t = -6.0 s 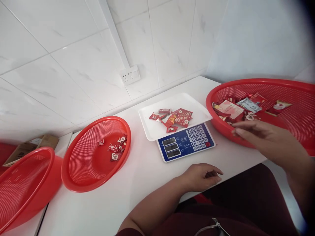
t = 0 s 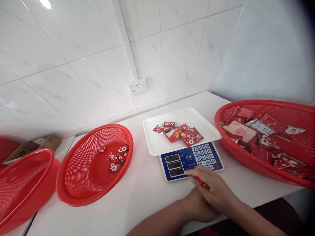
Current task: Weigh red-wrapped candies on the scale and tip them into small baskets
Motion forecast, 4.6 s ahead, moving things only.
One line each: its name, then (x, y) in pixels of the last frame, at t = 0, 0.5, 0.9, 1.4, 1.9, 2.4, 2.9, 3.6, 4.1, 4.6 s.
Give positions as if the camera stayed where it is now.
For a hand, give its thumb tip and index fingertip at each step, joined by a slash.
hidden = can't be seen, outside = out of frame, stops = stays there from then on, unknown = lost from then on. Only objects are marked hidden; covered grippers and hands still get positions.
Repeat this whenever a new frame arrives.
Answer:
small red plastic basket: (95, 165) (95, 165) (95, 165) (95, 165) (95, 165) (95, 165) (95, 165) (81, 147) stops
small red plastic basket: (27, 189) (27, 189) (27, 189) (27, 189) (27, 189) (27, 189) (27, 189) (27, 189) outside outside
red circle-patterned candy packet: (190, 137) (188, 137) (178, 139) stops
left hand: (228, 206)/(231, 193) (229, 211)/(234, 203) (227, 211)/(232, 204) (227, 211)/(231, 204) (230, 212)/(233, 204) (228, 211)/(232, 203) (206, 207)/(208, 205) (78, 172)/(76, 172) (36, 192)/(17, 199) (72, 167)/(71, 163)
right hand: (192, 175)/(184, 173) (195, 146)/(187, 139) (186, 149)/(178, 143) (190, 155)/(180, 149) (240, 169)/(232, 159) (262, 157)/(262, 143) (212, 190)/(208, 188) (213, 191)/(209, 190) stops

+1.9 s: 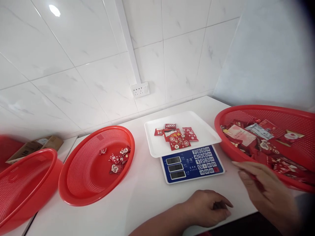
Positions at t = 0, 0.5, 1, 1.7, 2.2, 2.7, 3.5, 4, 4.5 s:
small red plastic basket: (97, 166) (97, 166) (97, 166) (84, 147) (84, 145) (84, 145) (58, 160) stops
small red plastic basket: (28, 188) (28, 188) (28, 188) (28, 188) outside outside outside (106, 174) (112, 175)
left hand: (231, 216)/(234, 208) (229, 215)/(233, 207) (207, 209)/(209, 207) (80, 172)/(79, 172) (39, 191)/(21, 198) (75, 167)/(74, 163) (74, 170)/(65, 174) (79, 163)/(71, 162) (109, 141)/(104, 135)
right hand: (240, 172)/(232, 162) (261, 160)/(261, 147) (213, 193)/(209, 191) (214, 194)/(210, 193) (214, 195)/(209, 193) (215, 196)/(209, 194) (212, 196)/(206, 195) stops

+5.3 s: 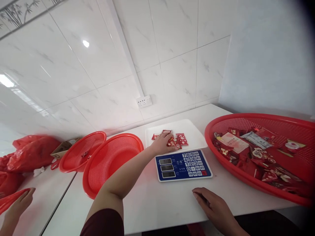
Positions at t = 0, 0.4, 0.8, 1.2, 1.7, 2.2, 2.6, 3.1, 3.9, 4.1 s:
red polka-dot candy packet: (182, 139) (182, 139) (182, 139) (182, 139) (182, 139) (182, 139) (185, 139) (161, 128) hidden hidden
red and yellow candy packet: (163, 144) (163, 144) (163, 144) (172, 146) (134, 144) (122, 161) (109, 180) stops
small dark red candy packet: (167, 132) (167, 132) (167, 132) (167, 132) (167, 132) (167, 132) (169, 135) (160, 133) (107, 161) (107, 161)
red circle-patterned candy packet: (172, 142) (170, 139) (165, 139) (166, 143) (132, 144) (121, 156) (111, 165) stops
left hand: (179, 149)/(174, 135) (175, 142)/(173, 135) (167, 135)/(163, 141) (173, 149)/(168, 143) (136, 137)/(134, 135) (161, 138)/(156, 131) (193, 140)/(186, 133) (167, 131)/(166, 125) (134, 163)/(135, 152) (133, 155)/(132, 144)

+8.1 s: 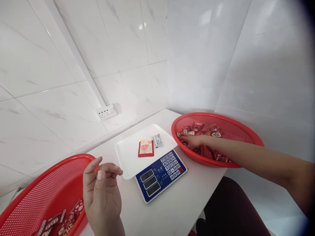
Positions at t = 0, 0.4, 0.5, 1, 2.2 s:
bunch of red-wrapped candies: hidden hidden hidden (182, 128) (141, 147)
left hand: (101, 171)/(101, 159) (99, 172)/(99, 161) (99, 173)/(99, 161) (136, 160)/(137, 152) (121, 157)/(119, 155)

